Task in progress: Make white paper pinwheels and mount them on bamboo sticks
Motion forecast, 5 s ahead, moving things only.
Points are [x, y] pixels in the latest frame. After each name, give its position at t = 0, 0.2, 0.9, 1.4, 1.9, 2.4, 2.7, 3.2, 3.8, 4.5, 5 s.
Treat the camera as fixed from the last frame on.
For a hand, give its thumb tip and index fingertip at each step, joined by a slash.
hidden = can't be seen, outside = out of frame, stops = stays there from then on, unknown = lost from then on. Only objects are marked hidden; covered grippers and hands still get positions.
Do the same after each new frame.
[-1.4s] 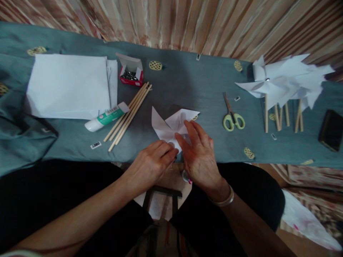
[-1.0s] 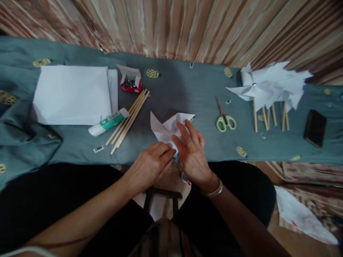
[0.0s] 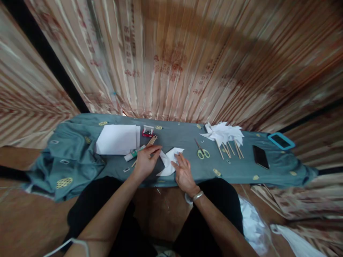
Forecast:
left hand: [160, 150]/[163, 149] [160, 149]/[163, 148] [162, 148]/[165, 147] [158, 152]/[161, 152] [161, 153]/[164, 152] [160, 153]/[163, 153] [160, 154]/[163, 153] [156, 157]/[160, 155] [158, 157]/[162, 157] [158, 156]/[162, 155] [161, 155]/[164, 154]

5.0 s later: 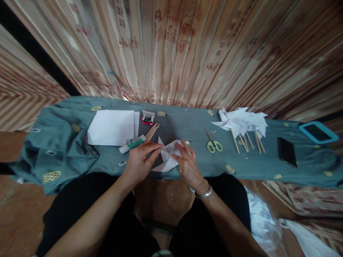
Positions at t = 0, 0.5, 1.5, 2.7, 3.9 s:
right hand: [180, 160]/[170, 157] [187, 154]/[177, 148] [183, 159]/[172, 154] [185, 158]/[176, 153] [186, 158]/[176, 151]

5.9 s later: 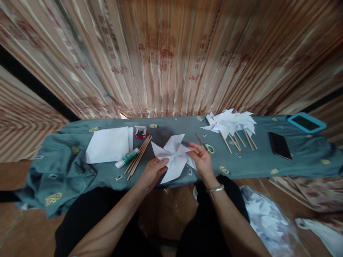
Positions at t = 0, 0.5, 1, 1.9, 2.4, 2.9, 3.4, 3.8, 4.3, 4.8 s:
white paper pinwheel: [175, 155] [166, 157] [101, 138] [90, 135] [97, 135] [137, 141] [160, 150] [156, 148] [152, 145] [153, 146]
metal thumbtack: hidden hidden hidden hidden [147, 137] [170, 154] [172, 154] [182, 156] stops
left hand: [170, 159]/[171, 156] [169, 160]/[166, 155] [108, 139]/[100, 136] [96, 137]/[92, 134] [102, 137]/[99, 135] [141, 142]/[139, 141] [161, 151]/[157, 147] [158, 149]/[155, 146] [154, 147]/[151, 145] [155, 147]/[152, 145]
right hand: [187, 151]/[189, 144] [193, 148]/[193, 144] [170, 154]/[171, 156] [140, 133]/[136, 131] [150, 134]/[152, 137] [171, 153]/[172, 150] [179, 155]/[178, 153] [183, 158]/[183, 157] [187, 155]/[181, 153] [184, 157]/[180, 158]

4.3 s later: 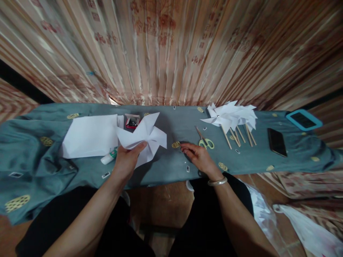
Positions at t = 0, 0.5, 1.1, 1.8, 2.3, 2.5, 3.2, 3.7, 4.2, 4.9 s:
white paper pinwheel: [145, 138] [147, 139] [151, 143] [165, 152] [164, 153] [165, 152] [165, 153] [166, 153] [167, 156] [167, 156]
metal thumbtack: [181, 148] [179, 150] [181, 153] [168, 154] stops
left hand: [148, 141]/[144, 138] [149, 142]/[145, 137] [153, 145]/[151, 141] [167, 155]/[163, 149] [166, 156]/[163, 149] [166, 156]/[163, 150] [167, 157]/[164, 151] [167, 157]/[164, 151] [168, 158]/[165, 156] [166, 157]/[164, 156]
right hand: [185, 150]/[178, 148] [182, 152]/[177, 153] [183, 155]/[181, 157] [171, 157]/[168, 157] [171, 156]/[168, 157] [171, 156]/[169, 157] [171, 156]/[169, 157] [170, 156]/[174, 142] [169, 158]/[180, 134] [168, 156]/[177, 136]

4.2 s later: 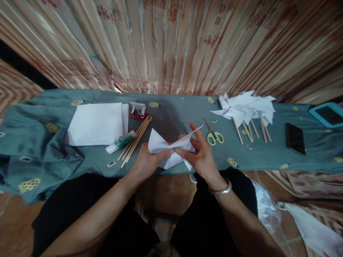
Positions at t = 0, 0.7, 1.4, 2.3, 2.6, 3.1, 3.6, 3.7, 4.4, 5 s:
white paper pinwheel: [174, 148] [173, 148] [173, 149] [173, 148] [174, 148] [173, 149] [173, 149] [179, 143] [198, 145] [189, 178]
metal thumbtack: [175, 149] [174, 149] hidden [175, 148] [175, 148] [174, 149] [174, 150] [182, 146] [200, 147] hidden
bamboo stick: hidden hidden hidden hidden hidden hidden hidden hidden [137, 132] [177, 146]
left hand: [175, 150]/[171, 148] [173, 149]/[171, 148] [171, 149]/[174, 148] [174, 148]/[173, 145] [173, 150]/[172, 146] [174, 152]/[170, 148] [172, 153]/[170, 148] [161, 144]/[162, 141] [143, 134]/[149, 128] [182, 149]/[181, 146]
right hand: [176, 150]/[189, 125] [175, 148]/[185, 127] [175, 151]/[183, 130] [174, 149]/[181, 130] [176, 149]/[181, 131] [175, 150]/[180, 131] [175, 150]/[178, 137] [183, 145]/[187, 133] [203, 148]/[205, 134] [195, 175]/[198, 148]

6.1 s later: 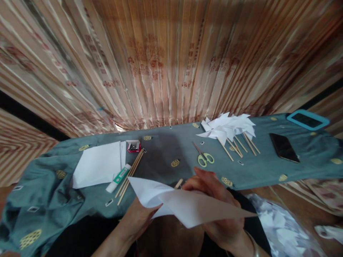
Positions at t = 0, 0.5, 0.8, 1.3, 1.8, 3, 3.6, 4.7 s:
white paper pinwheel: [180, 203] [181, 202] [180, 203] [175, 176] [171, 173] [169, 173] [169, 173] [158, 195]
bamboo stick: [178, 185] hidden hidden hidden hidden hidden [150, 205] [145, 256]
right hand: [191, 196]/[198, 170] [189, 198]/[198, 171] [189, 199]/[197, 169] [179, 176]/[182, 161] [173, 173]/[176, 163] [170, 174]/[172, 166] [170, 174]/[172, 165] [159, 196]/[159, 182]

